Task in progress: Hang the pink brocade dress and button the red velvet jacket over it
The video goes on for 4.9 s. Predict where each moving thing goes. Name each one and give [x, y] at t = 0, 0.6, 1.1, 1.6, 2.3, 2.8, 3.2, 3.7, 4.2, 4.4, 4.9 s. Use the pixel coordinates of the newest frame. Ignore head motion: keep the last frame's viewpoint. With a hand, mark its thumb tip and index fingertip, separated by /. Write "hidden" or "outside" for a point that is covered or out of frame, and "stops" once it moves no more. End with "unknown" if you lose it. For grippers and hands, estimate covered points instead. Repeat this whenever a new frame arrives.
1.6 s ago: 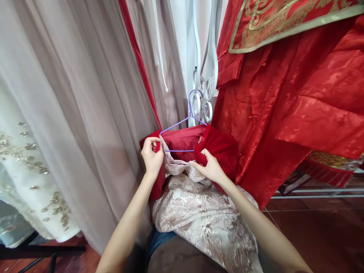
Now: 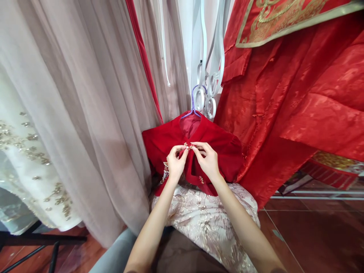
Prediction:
left hand: [188, 149]/[186, 148] [191, 151]/[189, 151] [189, 153]/[191, 151] [185, 152]/[187, 153] [177, 169]/[183, 178] [172, 167]/[167, 166] [171, 167]/[168, 165] [170, 166]/[168, 161] [172, 165]/[170, 164] [171, 173]/[170, 173] [181, 185]/[180, 186]
right hand: [195, 148]/[191, 144] [194, 149]/[190, 145] [194, 149]/[191, 145] [190, 168]/[198, 156] [187, 181]/[188, 178] [188, 188]/[187, 180] [171, 175]/[171, 170] [173, 164]/[170, 162] [174, 164]/[173, 160] [181, 171]/[178, 167] [185, 185]/[186, 182]

